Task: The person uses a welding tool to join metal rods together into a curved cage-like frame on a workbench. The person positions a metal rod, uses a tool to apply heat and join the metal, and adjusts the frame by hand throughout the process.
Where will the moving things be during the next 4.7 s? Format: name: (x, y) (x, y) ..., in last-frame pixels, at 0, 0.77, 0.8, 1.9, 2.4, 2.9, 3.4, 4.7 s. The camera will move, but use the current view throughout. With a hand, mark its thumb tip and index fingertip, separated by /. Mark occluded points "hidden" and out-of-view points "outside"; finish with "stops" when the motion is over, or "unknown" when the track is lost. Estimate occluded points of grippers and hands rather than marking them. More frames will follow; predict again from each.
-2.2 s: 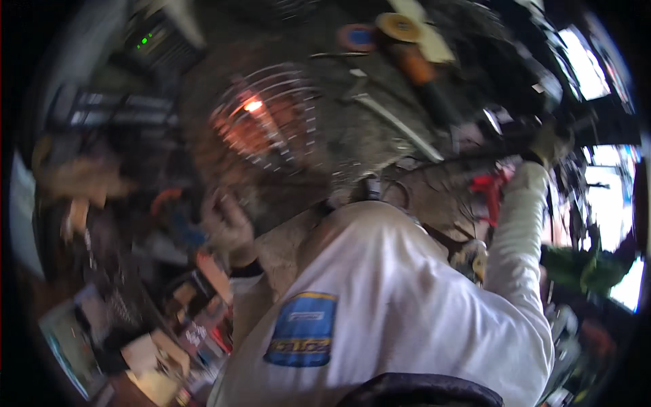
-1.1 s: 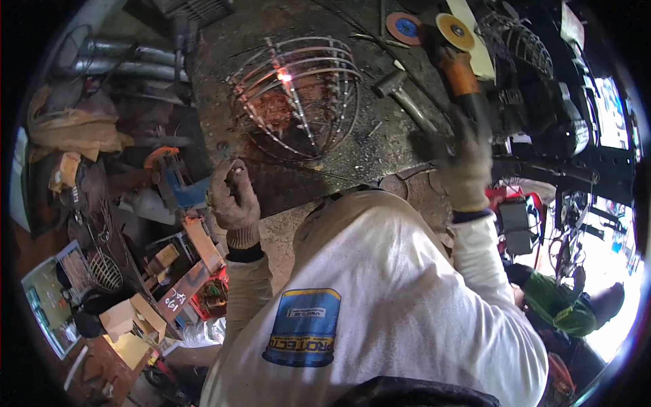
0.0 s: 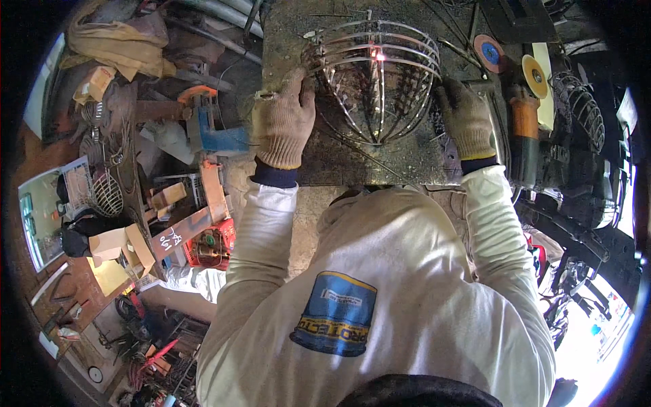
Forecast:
left hand: (308, 87)/(300, 72) (309, 94)/(306, 81) (309, 93)/(305, 82) (295, 99)/(290, 89) (294, 96)/(289, 85) (296, 102)/(290, 89) (299, 100)/(291, 89) (309, 138)/(311, 121)
right hand: (440, 88)/(444, 80) (441, 91)/(447, 86) (441, 91)/(446, 86) (432, 94)/(438, 93) (432, 93)/(436, 90) (431, 100)/(435, 86) (435, 98)/(439, 94) (405, 176)/(408, 160)

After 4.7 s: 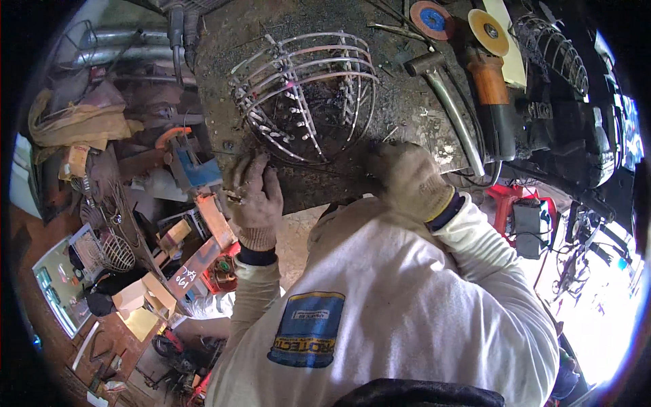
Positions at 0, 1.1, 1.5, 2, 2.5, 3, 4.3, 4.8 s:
welding electrode holder: hidden hidden hidden hidden hidden hidden (568, 180) (592, 195)
thin straight metal rod: (320, 173) (207, 127) (280, 146) (295, 150) (307, 133) (302, 130) hidden (306, 121)
left hand: (266, 169)/(261, 155) (292, 178)/(275, 137) (275, 260)/(259, 223) (279, 270)/(277, 225) (312, 231)/(309, 189) (304, 236)/(302, 196) (254, 195)/(262, 173) (292, 190)/(284, 173)
right hand: (368, 181)/(369, 163) (334, 220)/(324, 201) (388, 89)/(385, 78) (374, 91)/(370, 78) (374, 91)/(371, 82) (383, 89)/(381, 74) (555, 167)/(554, 177) (576, 174)/(577, 186)

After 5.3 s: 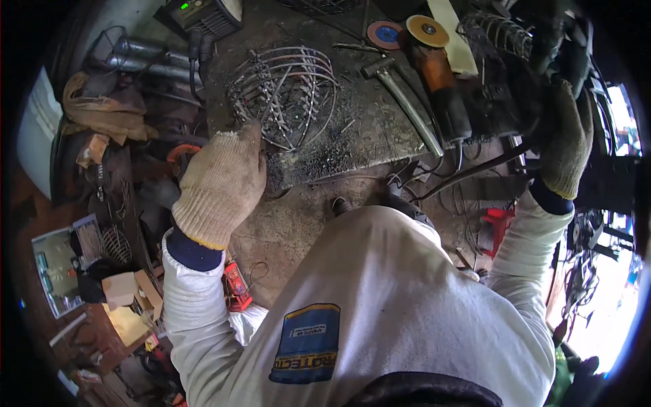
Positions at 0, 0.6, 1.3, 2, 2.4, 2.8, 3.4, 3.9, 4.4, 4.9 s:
welding electrode holder: (572, 66) (463, 47) (417, 51) (412, 53) (411, 52) (425, 52) (415, 49) (417, 51) (409, 52) (411, 52)
thin straight metal rod: (269, 104) (267, 106) (265, 109) (266, 107) (256, 133) (266, 110) (268, 108) (267, 113) stops
left hand: (248, 156)/(249, 129) (244, 186)/(248, 145) (242, 189)/(242, 147) (243, 188)/(243, 145) (248, 177)/(245, 147) (241, 186)/(247, 152) (238, 186)/(245, 144) (250, 194)/(240, 173) (242, 168)/(251, 136) (245, 192)/(241, 155)
right hand: (561, 85)/(558, 75) (483, 68)/(466, 65) (439, 75)/(423, 64) (435, 73)/(419, 62) (436, 73)/(425, 78) (444, 92)/(438, 75) (435, 84)/(424, 65) (436, 73)/(427, 74) (434, 75)/(424, 79) (450, 87)/(442, 71)

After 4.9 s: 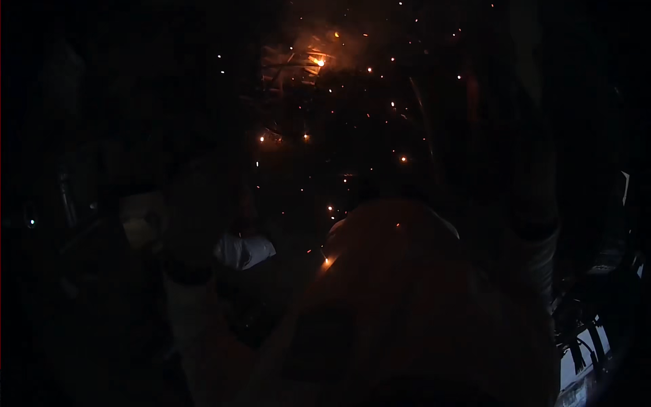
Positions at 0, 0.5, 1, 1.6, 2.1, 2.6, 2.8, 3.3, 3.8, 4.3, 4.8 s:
welding electrode holder: (457, 65) (460, 67) (451, 64) (472, 64) (455, 64) (441, 64) (450, 64) (473, 66) (485, 79) (489, 87) (491, 90)
thin straight metal rod: (258, 106) (262, 99) (261, 104) hidden hidden (266, 96) (266, 95) (268, 94) (258, 103) (239, 147) (307, 109)
left hand: (232, 176)/(230, 144) (222, 174)/(234, 142) (230, 174)/(229, 147) (223, 168)/(222, 151) (227, 177)/(229, 150) (233, 177)/(235, 134) (231, 184)/(230, 147) (231, 168)/(237, 138) (231, 176)/(231, 153) (216, 221)/(218, 194) (250, 189)/(250, 173)
right hand: (490, 128)/(488, 105) (467, 123)/(462, 100) (474, 104)/(461, 89) (479, 124)/(476, 102) (463, 126)/(460, 103) (468, 107)/(462, 80) (457, 124)/(454, 95) (476, 139)/(475, 111) (493, 134)/(487, 105) (503, 136)/(503, 99) (503, 145)/(502, 106)

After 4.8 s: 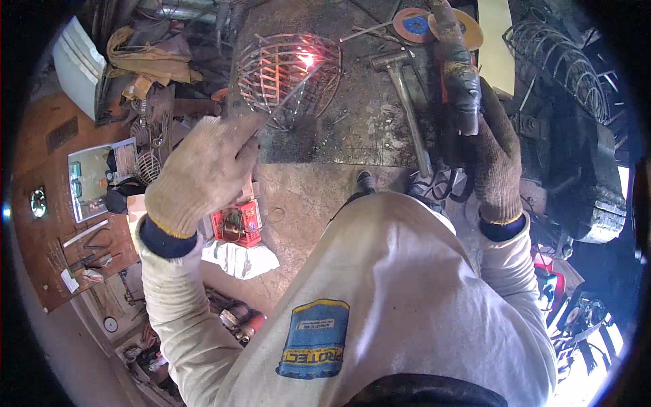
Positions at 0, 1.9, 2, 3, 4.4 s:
welding electrode holder: (457, 66) (462, 70) (465, 71) (243, 88) (187, 127)
thin straight metal rod: (295, 94) (318, 94) (318, 94) hidden (260, 108)
left hand: (244, 160)/(245, 146) (303, 161)/(310, 131) (302, 154)/(311, 125) (289, 193)/(288, 169) (205, 158)/(215, 142)
right hand: (474, 112)/(473, 82) (475, 112)/(473, 80) (478, 113)/(477, 83) (248, 172)/(272, 117) (269, 171)/(276, 147)

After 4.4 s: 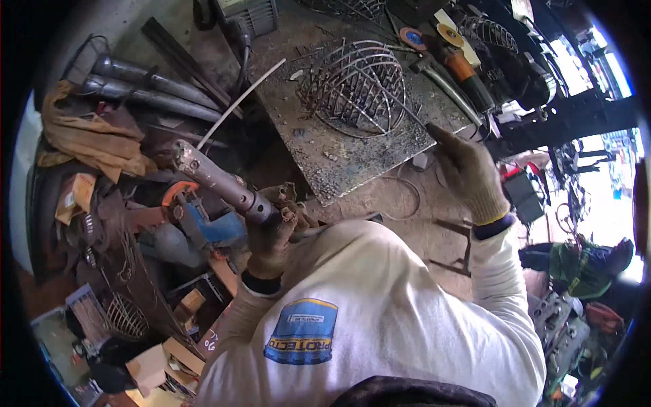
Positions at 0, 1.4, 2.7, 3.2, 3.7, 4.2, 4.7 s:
welding electrode holder: (224, 185) (242, 147) (237, 136) (244, 127) (248, 127) (249, 125) (255, 123)
thin straight metal rod: (392, 100) (363, 96) (369, 101) stops
left hand: (282, 213)/(277, 192) (274, 195)/(274, 176) (253, 176)/(256, 162) (256, 167)/(258, 154) (258, 164)/(261, 155) (258, 165)/(262, 154) (261, 163)/(266, 152)
right hand: (439, 147)/(432, 125) (415, 131)/(401, 111) (417, 146)/(403, 119) stops

